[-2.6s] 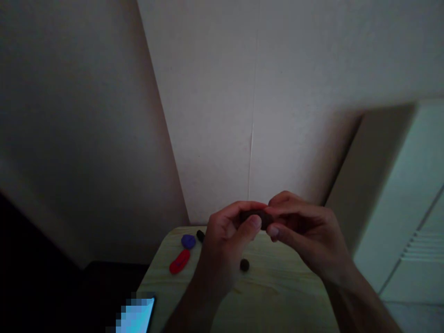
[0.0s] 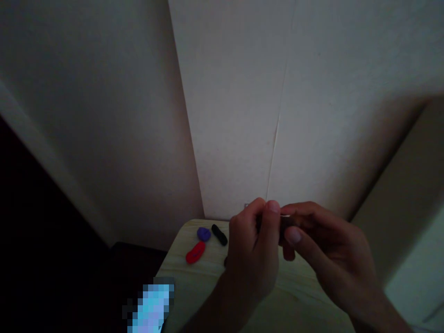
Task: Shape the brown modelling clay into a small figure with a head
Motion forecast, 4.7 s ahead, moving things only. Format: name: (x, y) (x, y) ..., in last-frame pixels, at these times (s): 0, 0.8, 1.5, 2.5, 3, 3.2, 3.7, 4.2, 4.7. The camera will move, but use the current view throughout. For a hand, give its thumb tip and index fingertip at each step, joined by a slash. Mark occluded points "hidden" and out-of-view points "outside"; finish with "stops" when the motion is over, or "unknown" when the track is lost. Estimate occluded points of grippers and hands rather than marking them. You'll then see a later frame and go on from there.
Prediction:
large brown clay lump: (281, 227) (271, 221) (283, 228) (284, 233) (284, 233) (282, 235) (281, 232) (281, 233) (286, 234)
left hand: (278, 198)/(280, 232) (290, 204)/(296, 226) (284, 201)/(288, 234) (279, 202)/(281, 236) (279, 201)/(282, 235) (280, 202)/(283, 237) (280, 202)/(283, 236) (278, 203)/(280, 236) (281, 203)/(286, 239)
right hand: (284, 231)/(276, 214) (296, 215)/(270, 202) (278, 239)/(269, 230) (279, 240)/(272, 238) (276, 245)/(271, 243) (278, 246)/(271, 242) (283, 241)/(273, 241) (285, 229)/(277, 240) (288, 224)/(281, 241)

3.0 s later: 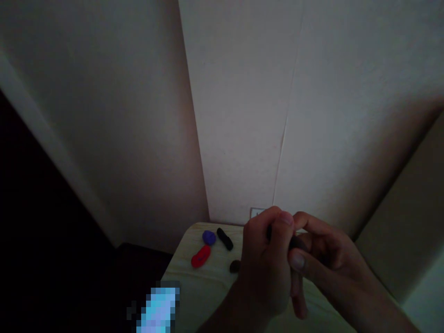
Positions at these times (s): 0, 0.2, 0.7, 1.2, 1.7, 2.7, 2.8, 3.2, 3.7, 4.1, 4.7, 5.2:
large brown clay lump: (294, 240) (292, 242) (291, 238) (290, 240) (296, 241) (302, 226) (304, 226) (306, 223) (300, 221) (291, 211) (292, 212) (296, 215)
left hand: (289, 207)/(291, 242) (289, 208)/(292, 243) (290, 208)/(292, 243) (287, 209)/(289, 243) (290, 209)/(296, 246) (318, 226)/(324, 223) (317, 225)/(324, 221) (318, 228)/(321, 215) (315, 230)/(316, 208) (300, 218)/(296, 203) (298, 217)/(293, 201) (300, 221)/(295, 208)
right hand: (286, 252)/(281, 250) (288, 253)/(280, 249) (293, 248)/(282, 248) (295, 236)/(286, 247) (298, 231)/(290, 248) (312, 210)/(296, 213) (310, 214)/(297, 215) (314, 211)/(307, 206) (310, 208)/(300, 202) (300, 212)/(299, 199) (305, 213)/(293, 200) (305, 215)/(300, 205)

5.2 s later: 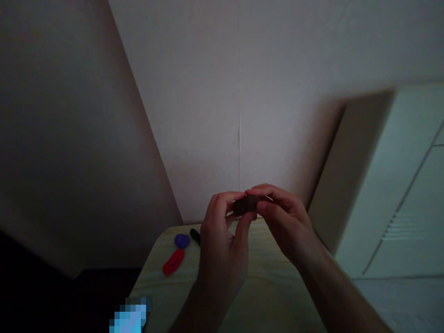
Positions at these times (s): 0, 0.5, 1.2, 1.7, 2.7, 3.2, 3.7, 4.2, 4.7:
large brown clay lump: (248, 204) (251, 203) (244, 211) (243, 212) (241, 213) (239, 214) (236, 216) (234, 217) (240, 218)
left hand: (252, 209)/(247, 198) (248, 211)/(255, 191) (241, 207)/(253, 193) (240, 209)/(256, 195) (232, 200)/(249, 204) (237, 198)/(250, 226) (234, 197)/(248, 225) (242, 199)/(251, 204) (231, 197)/(249, 216)
right hand: (254, 203)/(249, 195) (250, 207)/(256, 200) (248, 211)/(250, 209) (243, 211)/(249, 217) (232, 223)/(233, 214) (231, 233)/(240, 240) (227, 234)/(220, 231) (243, 212)/(241, 217) (240, 219)/(236, 217)

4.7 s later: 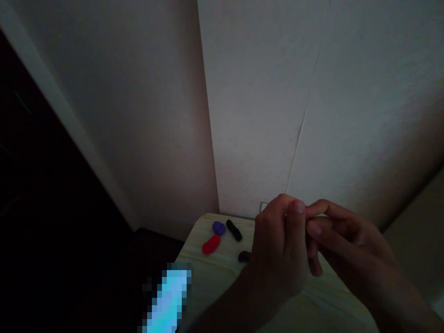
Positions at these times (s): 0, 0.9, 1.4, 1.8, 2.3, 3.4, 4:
large brown clay lump: (305, 223) (300, 229) (311, 208) (321, 206) (325, 203) (320, 199) (272, 225)
left hand: (297, 198)/(313, 223) (293, 191)/(292, 226) (307, 202)/(308, 205) (322, 212)/(315, 196) (324, 215)/(319, 195) (320, 213)/(315, 200) (258, 191)/(277, 182)
right hand: (306, 224)/(299, 220) (297, 244)/(290, 218) (330, 213)/(319, 200) (328, 207)/(318, 198) (326, 209)/(324, 189) (321, 205)/(314, 187) (286, 238)/(262, 210)

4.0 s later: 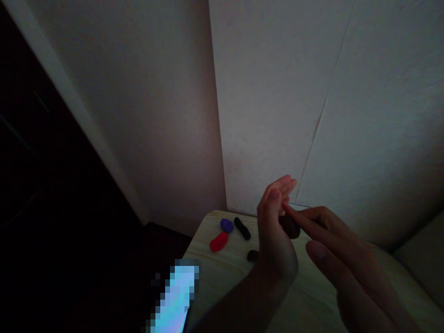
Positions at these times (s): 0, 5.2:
large brown clay lump: (290, 225) (387, 256)
left hand: (272, 188)/(293, 178) (390, 253)/(348, 200)

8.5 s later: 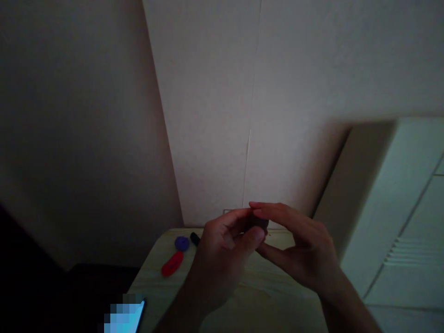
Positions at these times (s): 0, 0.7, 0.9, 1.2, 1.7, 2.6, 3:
large brown clay lump: (257, 222) (253, 224) (258, 224) (265, 224) (265, 227) (260, 231) (260, 232)
left hand: (267, 227)/(266, 212) (261, 229)/(264, 214) (263, 232)/(270, 214) (261, 230)/(272, 209) (266, 241)/(276, 206) (269, 252)/(270, 206) (266, 248)/(270, 205)
right hand: (253, 242)/(252, 213) (267, 227)/(267, 217) (268, 224)/(273, 218) (270, 234)/(272, 217) (266, 230)/(276, 226) (268, 218)/(269, 232) (267, 215)/(264, 222)

